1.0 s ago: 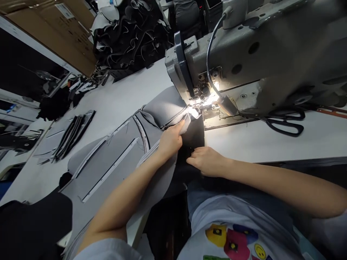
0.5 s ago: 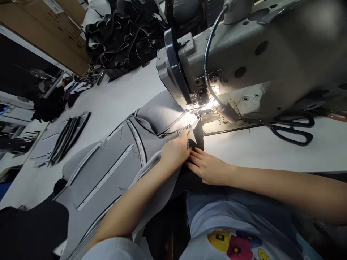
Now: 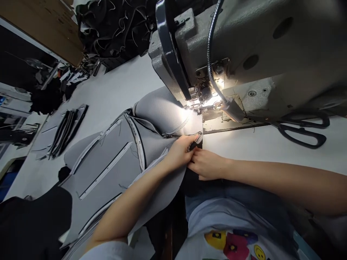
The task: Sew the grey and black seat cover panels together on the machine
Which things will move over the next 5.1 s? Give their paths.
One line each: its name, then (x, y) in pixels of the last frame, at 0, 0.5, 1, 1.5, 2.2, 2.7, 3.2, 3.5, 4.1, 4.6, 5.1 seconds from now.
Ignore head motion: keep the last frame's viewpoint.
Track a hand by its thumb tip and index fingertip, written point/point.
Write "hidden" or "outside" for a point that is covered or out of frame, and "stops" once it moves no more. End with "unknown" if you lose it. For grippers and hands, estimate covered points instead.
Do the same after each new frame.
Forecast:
grey seat cover panel with white seam strips: (122, 162) (122, 159) (126, 151) (126, 147) (126, 147) (127, 146) (127, 147) (127, 147) (127, 147) (126, 148) (128, 145)
black fabric panel: (191, 181) (190, 179) (192, 165) (192, 162) stops
left hand: (194, 147)/(201, 140) (194, 146)/(202, 140) (193, 128)/(201, 124) (196, 129)/(200, 129) (196, 129)/(199, 129) (198, 130)/(200, 131) (195, 130)/(199, 129) (197, 129)/(199, 127) stops
right hand: (196, 176)/(188, 164) (196, 165)/(192, 157) (199, 145)/(192, 142) (210, 120)/(202, 114) (208, 120)/(201, 116) (208, 121)/(200, 116) (208, 120)/(201, 116) (207, 120)/(200, 117) (209, 120)/(200, 117) (205, 120)/(200, 117) (211, 123)/(205, 121)

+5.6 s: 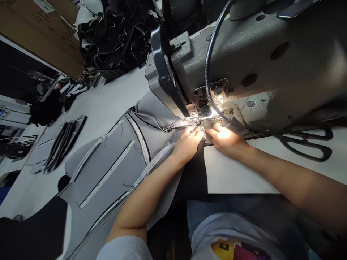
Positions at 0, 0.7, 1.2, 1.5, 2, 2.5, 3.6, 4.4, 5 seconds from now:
grey seat cover panel with white seam strips: (126, 162) (126, 160) (125, 163) (127, 159) (128, 159) (130, 159) (130, 156) stops
black fabric panel: (194, 175) (193, 175) (191, 182) (189, 186) (192, 179) (193, 183) (194, 180) (196, 182) (194, 188)
left hand: (198, 137)/(201, 135) (195, 137)/(201, 131) (184, 145)/(194, 142) (188, 150)/(197, 133) (185, 146)/(192, 134) (192, 147)/(199, 133) (194, 141)/(197, 145) (194, 144)/(198, 133) (187, 155)/(193, 136)

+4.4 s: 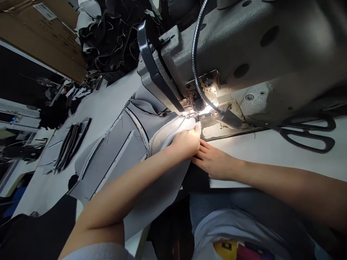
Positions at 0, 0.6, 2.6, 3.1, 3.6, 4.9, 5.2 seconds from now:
grey seat cover panel with white seam strips: (132, 152) (133, 153) (144, 152) (144, 151) (143, 149) (137, 137) (136, 132)
black fabric panel: (196, 178) (194, 183) (201, 169) (203, 174) hidden (193, 170) (193, 158)
left hand: (193, 141)/(197, 129) (186, 151)/(192, 132) (197, 159)/(197, 135) (199, 158)/(198, 133) (205, 139)/(200, 127) (186, 155)/(200, 145) (188, 145)/(201, 140)
right hand: (204, 168)/(192, 159) (200, 183)/(184, 168) (193, 184)/(201, 190) (195, 192)/(195, 197) unknown

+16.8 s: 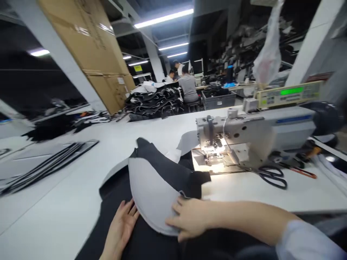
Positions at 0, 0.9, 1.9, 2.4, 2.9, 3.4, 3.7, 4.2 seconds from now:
black fabric panel: (130, 231) outside (164, 214) (163, 216) (168, 224) (183, 214) (192, 208) (194, 206)
grey and black panel with white lining: (157, 188) (153, 148) (120, 195) (116, 199) (140, 188) (152, 184) (160, 180) (162, 178)
left hand: (131, 204)/(125, 194) (88, 214)/(110, 193) (154, 179)/(162, 175) (154, 187)/(165, 180) (192, 188)/(191, 172) (199, 185)/(204, 171) (208, 181)/(206, 163) (208, 179)/(208, 162)
right hand: (178, 230)/(164, 219) (188, 176)/(181, 174) (202, 203)/(189, 188) (188, 177)/(183, 167) (198, 186)/(190, 183) (207, 188)/(203, 189) (214, 183)/(209, 185) (214, 183)/(211, 187)

